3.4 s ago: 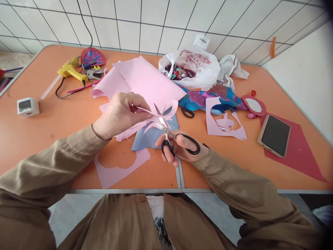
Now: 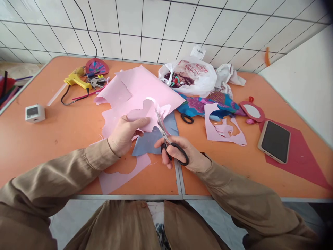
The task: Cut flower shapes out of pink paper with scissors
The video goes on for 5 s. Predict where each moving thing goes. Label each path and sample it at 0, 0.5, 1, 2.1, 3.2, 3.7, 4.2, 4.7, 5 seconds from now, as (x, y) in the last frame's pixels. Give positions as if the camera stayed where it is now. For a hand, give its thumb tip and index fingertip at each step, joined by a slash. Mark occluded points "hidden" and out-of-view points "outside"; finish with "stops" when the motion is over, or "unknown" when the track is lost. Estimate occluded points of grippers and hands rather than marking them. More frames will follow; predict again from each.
black-handled scissors: (168, 140) (192, 129) (185, 112) (180, 117) (185, 111) (176, 152) (167, 143) (163, 142) (165, 145)
pink paper flower cutout: (148, 117) (149, 111) (158, 122) (152, 110) (160, 125) (153, 122) (140, 118) (142, 117) (143, 117)
left hand: (153, 118)/(147, 123) (153, 116)/(145, 120) (157, 119)/(157, 120) (152, 124)/(142, 123) (156, 127)/(150, 129) (148, 116)/(141, 121) (146, 114)/(141, 114) (146, 116)/(142, 117) (148, 117)/(143, 119)
right hand: (165, 146)/(157, 149) (184, 136)/(176, 131) (166, 125)/(170, 118) (164, 120)/(166, 117) (169, 118)/(170, 110) (176, 180)/(160, 154) (168, 151)/(157, 153) (153, 155)/(153, 146) (151, 156)/(152, 145)

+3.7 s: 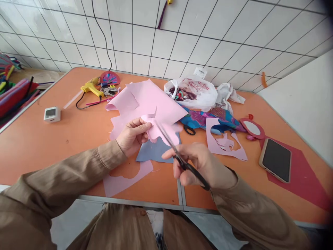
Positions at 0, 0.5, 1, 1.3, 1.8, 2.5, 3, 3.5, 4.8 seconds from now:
black-handled scissors: (180, 158) (172, 150) (167, 149) (169, 152) (167, 150) (169, 147) stops
pink paper flower cutout: (159, 130) (147, 125) (150, 125) (151, 125) (156, 130) (155, 130) (156, 133) stops
left hand: (156, 124)/(148, 128) (153, 122)/(148, 122) (154, 124)/(149, 124) (156, 125)/(150, 126) (163, 133)/(157, 137) (166, 134)/(158, 138) (168, 140)/(158, 139) (170, 139)/(159, 138) (168, 136)/(159, 140)
right hand: (179, 183)/(164, 160) (173, 157)/(160, 159) (158, 160)/(157, 153) (156, 161)/(156, 152) (153, 156)/(155, 149) (163, 152)/(163, 156) (159, 155)/(166, 161) (157, 158)/(165, 161) (157, 160)/(164, 157)

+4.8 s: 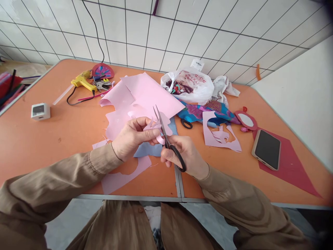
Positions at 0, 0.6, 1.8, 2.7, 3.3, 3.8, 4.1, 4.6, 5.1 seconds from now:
left hand: (166, 131)/(156, 135) (164, 125)/(155, 138) stops
right hand: (155, 155)/(162, 152) (158, 154)/(160, 150) (157, 153)/(155, 149) (157, 154)/(156, 149) (156, 154)/(157, 149) (157, 154)/(155, 149) (156, 153)/(155, 149) (157, 152)/(158, 150) (159, 153)/(158, 151)

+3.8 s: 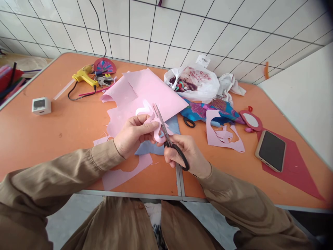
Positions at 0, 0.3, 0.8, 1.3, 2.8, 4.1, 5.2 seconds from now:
black-handled scissors: (169, 141) (169, 141) (169, 141) (169, 141) (170, 138) (179, 147) (168, 150)
pink paper flower cutout: (154, 121) (154, 121) (153, 120) (154, 121) (154, 123) (152, 128) (152, 132)
left hand: (165, 121)/(156, 135) (164, 121)/(156, 134) (163, 122)/(155, 133) (165, 122)/(156, 132) (162, 120)/(151, 128) (158, 129)/(150, 133) (157, 138)/(153, 141)
right hand: (159, 153)/(157, 147) (159, 151)/(157, 147) (159, 151)/(159, 148) (162, 152)/(159, 149) (156, 149)/(162, 146) (178, 163)/(162, 146) (159, 162)/(155, 152)

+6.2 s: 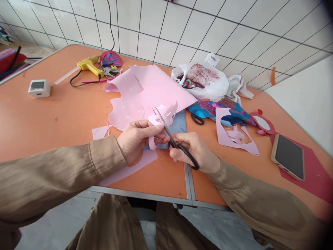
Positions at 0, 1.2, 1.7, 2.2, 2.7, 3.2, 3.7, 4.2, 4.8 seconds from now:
left hand: (169, 125)/(161, 133) (172, 130)/(161, 133) (172, 130)/(162, 135) (167, 130)/(160, 137) (166, 131)/(161, 137) (166, 131)/(161, 137) (166, 132)/(159, 137) (165, 130)/(160, 135) (167, 128)/(160, 132)
right hand: (165, 158)/(160, 148) (171, 154)/(166, 149) (170, 156)/(164, 149) (168, 156)/(163, 151) (167, 156)/(162, 151) (167, 156)/(162, 151) (167, 157)/(162, 150) (167, 157)/(163, 150) (168, 158)/(165, 151)

